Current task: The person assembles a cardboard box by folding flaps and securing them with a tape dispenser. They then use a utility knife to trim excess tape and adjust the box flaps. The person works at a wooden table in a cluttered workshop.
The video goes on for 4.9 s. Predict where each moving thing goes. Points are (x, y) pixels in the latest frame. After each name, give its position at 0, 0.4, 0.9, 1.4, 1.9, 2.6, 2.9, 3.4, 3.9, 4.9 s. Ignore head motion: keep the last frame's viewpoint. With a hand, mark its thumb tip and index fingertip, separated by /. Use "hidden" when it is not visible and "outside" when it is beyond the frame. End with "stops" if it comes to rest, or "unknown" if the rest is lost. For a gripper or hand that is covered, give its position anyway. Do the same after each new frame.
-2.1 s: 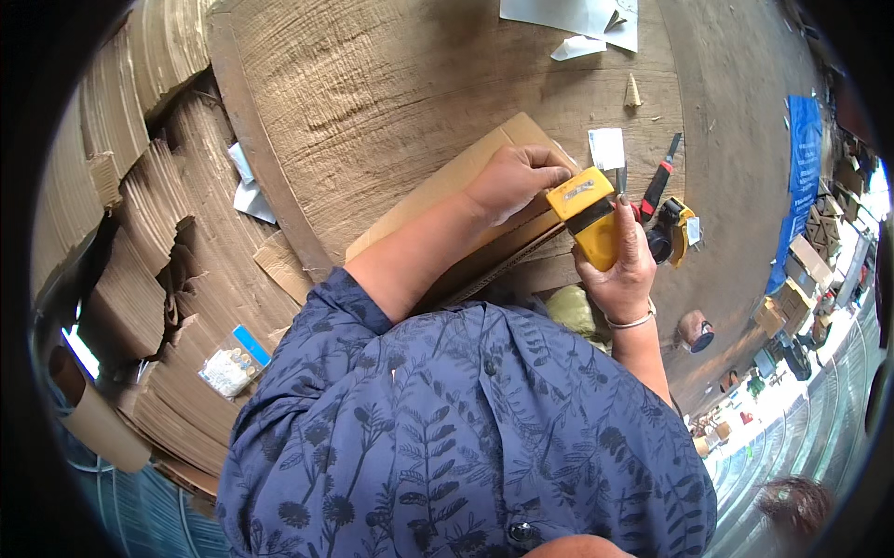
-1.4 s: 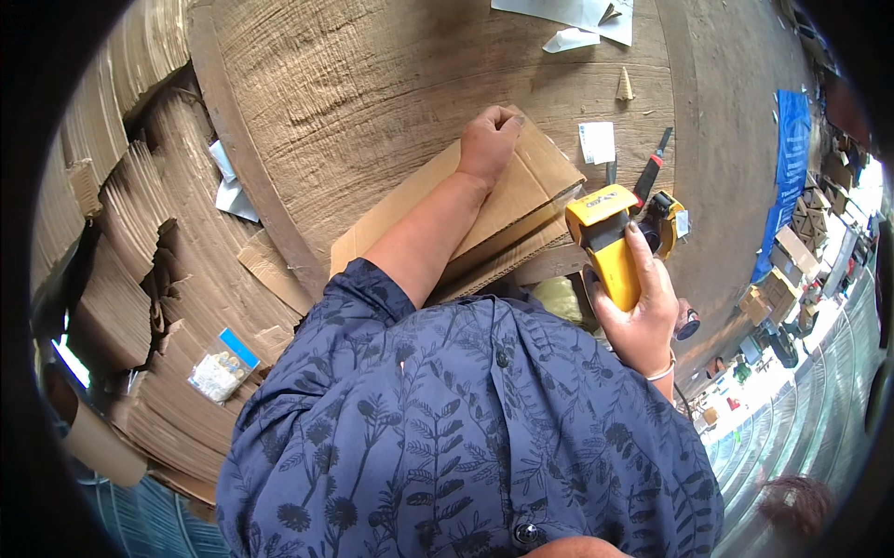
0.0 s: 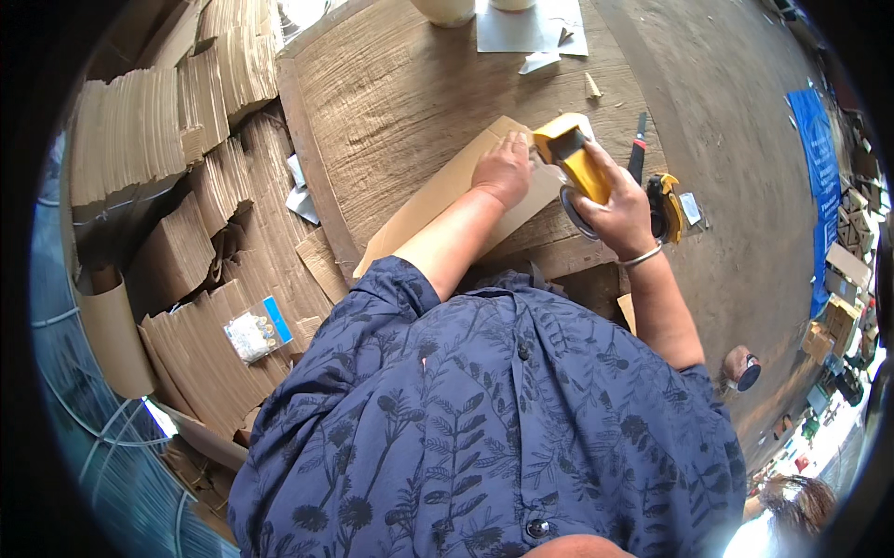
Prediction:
brown cardboard box: (461, 202) (474, 209) (478, 213) (481, 204) (488, 203) (485, 209) (484, 206) (484, 201) (457, 211) (457, 211)
yellow plastic tape dispenser: (576, 162) (587, 213) (556, 189) (557, 196) (599, 190) (595, 149) (588, 151) (610, 159) (558, 235) (503, 262)
nearly empty tape roll core: (577, 213) hidden hidden hidden hidden (575, 172) (569, 177) (603, 193) hidden hidden
left hand: (530, 163)/(517, 134) (519, 160)/(515, 134) (530, 151)/(514, 124) (533, 150)/(516, 128) (533, 154)/(519, 132) (531, 192)/(544, 169) unknown
right hand: (574, 193)/(589, 143) (589, 244)/(594, 200) (563, 221)/(561, 181) (572, 230)/(567, 193) (605, 208)/(607, 182) (589, 159)/(603, 143) (579, 165)/(597, 146) (605, 190)/(629, 151) (568, 271)/(577, 221) (491, 295)/(523, 248)

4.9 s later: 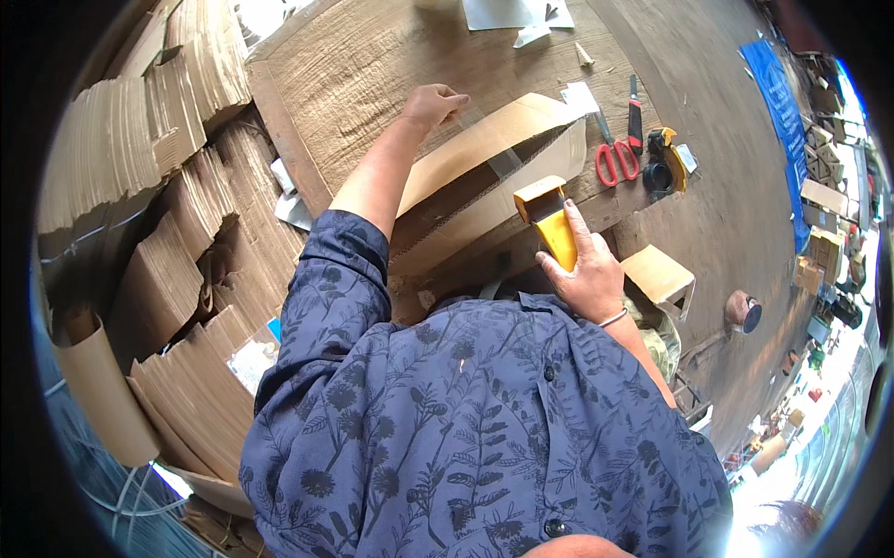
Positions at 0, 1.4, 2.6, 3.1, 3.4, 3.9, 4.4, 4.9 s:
brown cardboard box: (486, 184) (483, 177) (487, 185) (486, 179) (481, 178) (481, 183) (485, 186) (487, 203)
yellow plastic tape dispenser: (550, 220) (536, 204) (540, 229) (526, 220) (525, 210) (588, 181) (551, 182) (562, 273)
nearly empty tape roll core: hidden hidden hidden hidden hidden (565, 216) (522, 207) hidden
left hand: (468, 97)/(460, 105) (486, 135)/(483, 126) (482, 171)/(482, 140) (499, 168)/(477, 136) (502, 167)/(480, 138) (503, 163)/(479, 139) (452, 210)/(433, 184) (474, 246)/(470, 234)
right hand: (541, 258)/(571, 201) (531, 237)/(548, 191) (535, 255)/(545, 221) (520, 247)/(528, 214) (527, 238)/(533, 206) (574, 191)/(608, 174) (533, 196)/(568, 184) (556, 298)/(585, 263)

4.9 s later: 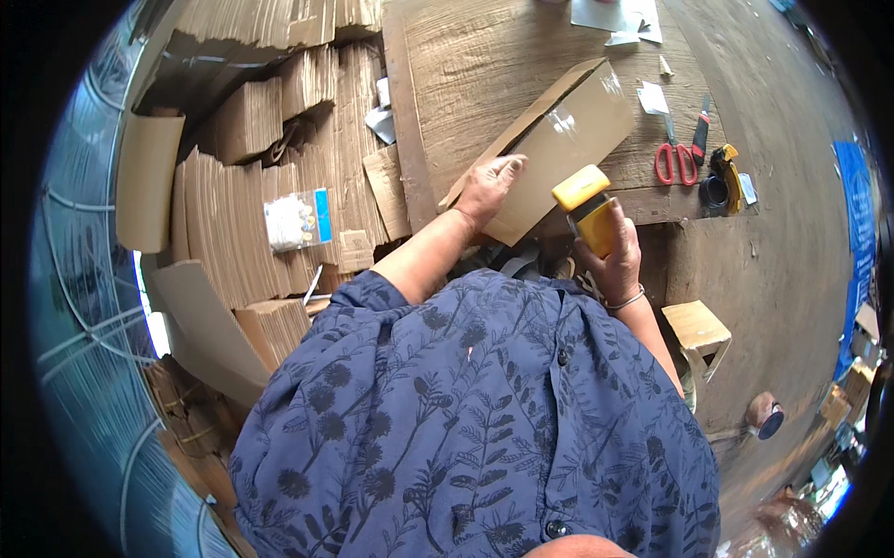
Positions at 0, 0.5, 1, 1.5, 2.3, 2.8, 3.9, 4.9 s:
brown cardboard box: (545, 146) (542, 150) (542, 150) (550, 146) (539, 139) (546, 144) (506, 101) (483, 91)
yellow plastic tape dispenser: (590, 209) (567, 206) (561, 164) (584, 190) (571, 182) (583, 194) (530, 156) (512, 142)
left hand: (518, 165)/(520, 163) (479, 133)/(485, 139) (486, 104)/(488, 110) (520, 133)/(521, 138) (532, 156)/(530, 138) (527, 164)/(523, 143) (461, 72)/(451, 82) (484, 85)/(463, 76)
right hand: (578, 241)/(612, 199) (577, 250)/(575, 193) (572, 202)/(570, 146) (590, 224)/(592, 176) (577, 216)/(581, 172) (590, 230)/(589, 186) (539, 187)/(534, 145) (528, 172)/(518, 136)

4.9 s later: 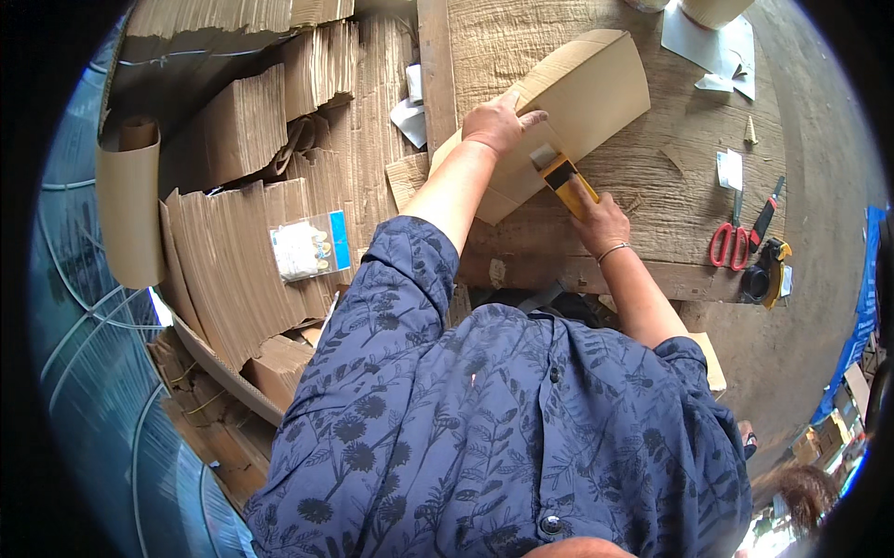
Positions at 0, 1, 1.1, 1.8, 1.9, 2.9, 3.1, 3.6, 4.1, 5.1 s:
yellow plastic tape dispenser: (564, 180) (578, 177) (582, 179) (643, 249) (644, 247) (718, 310) (735, 362) (766, 401) (641, 454) (722, 414)
nearly empty tape roll core: hidden hidden hidden (615, 280) (618, 281) (627, 263) (668, 265) (763, 341) hidden hidden
left hand: (548, 113)/(519, 89) (553, 133)/(569, 112) (555, 134)/(570, 115) (609, 273)/(621, 264) (609, 278)/(623, 266) (628, 262)/(633, 250) (667, 260)/(675, 252) (761, 345)/(769, 337) (726, 350)/(726, 342) (780, 307)/(778, 293)
right hand: (576, 218)/(573, 177) (571, 187)/(583, 176) (579, 195)/(590, 180) (628, 278)/(663, 260) (629, 278)/(665, 259) (709, 341)/(717, 323) (723, 383)/(726, 371) (758, 414)/(760, 395) (640, 446)/(640, 445) (714, 414)/(715, 414)

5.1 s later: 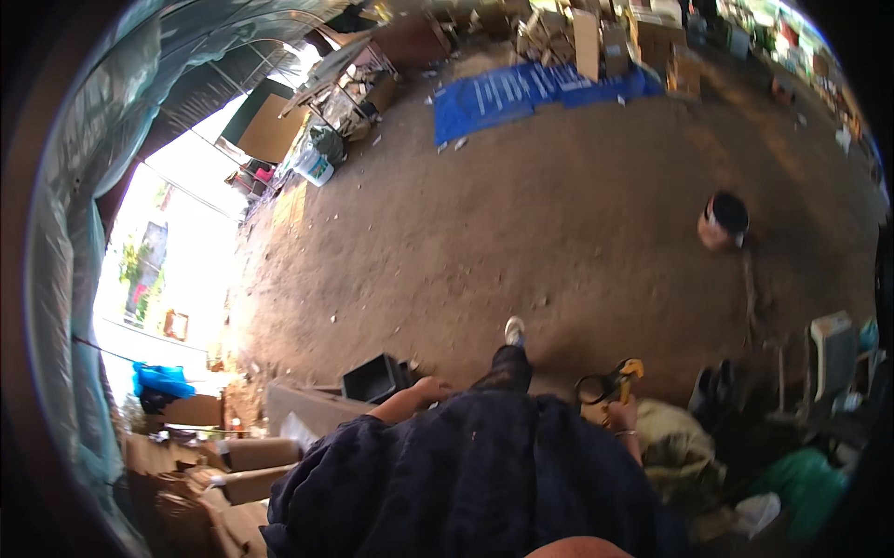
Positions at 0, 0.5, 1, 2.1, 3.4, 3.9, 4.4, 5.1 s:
yellow plastic tape dispenser: (619, 385) (572, 225) (567, 157) (449, 62) (386, 49) (372, 46) (366, 50) (349, 54)
metal tape dispenser with yellow tape roll: hidden hidden hidden (310, 78) (310, 78) (310, 78) (306, 84) (317, 44)
left hand: (455, 389)/(454, 384) (461, 301)/(463, 298) (447, 221)/(448, 223) (401, 127)/(401, 132) (372, 72)/(373, 76) (325, 90)/(323, 94) (311, 98)/(311, 104) (320, 63)/(325, 66)
right hand: (615, 403)/(619, 396) (573, 243)/(574, 238) (567, 169)/(569, 174) (446, 71)/(447, 72) (387, 49)/(388, 51) (373, 45)/(374, 47) (366, 50)/(368, 51) (342, 58)/(341, 60)

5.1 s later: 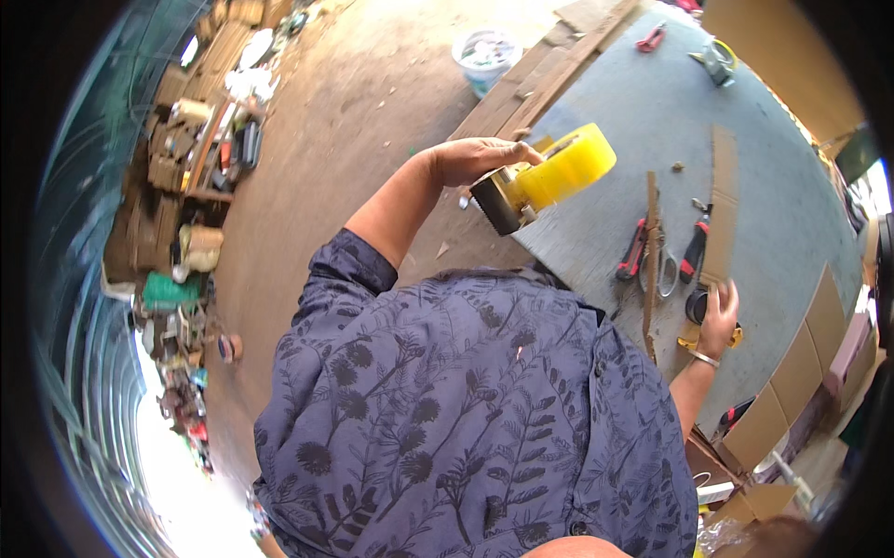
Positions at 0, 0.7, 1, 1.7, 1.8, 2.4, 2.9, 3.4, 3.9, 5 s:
metal tape dispenser with yellow tape roll: (548, 177) (335, 268) (274, 224) (225, 151) (216, 151) (188, 180) (180, 191) (164, 216) (157, 218) (146, 193)
left hand: (528, 151)/(544, 170) (383, 211)/(425, 212) (318, 223)/(337, 205) (268, 166)/(263, 161) (258, 169)/(255, 162) (221, 187)/(227, 181) (217, 202)/(220, 203) (194, 229)/(190, 230) (181, 226)/(178, 224) (166, 194)/(165, 194)
right hand: (714, 289)/(725, 282) (452, 225)/(449, 230) (388, 184)/(391, 188) (292, 142)/(295, 155) (281, 142)/(283, 154) (232, 156)/(231, 157) (221, 183)/(212, 181) (197, 212)/(188, 214) (184, 212)/(179, 211) (166, 192)/(163, 189)

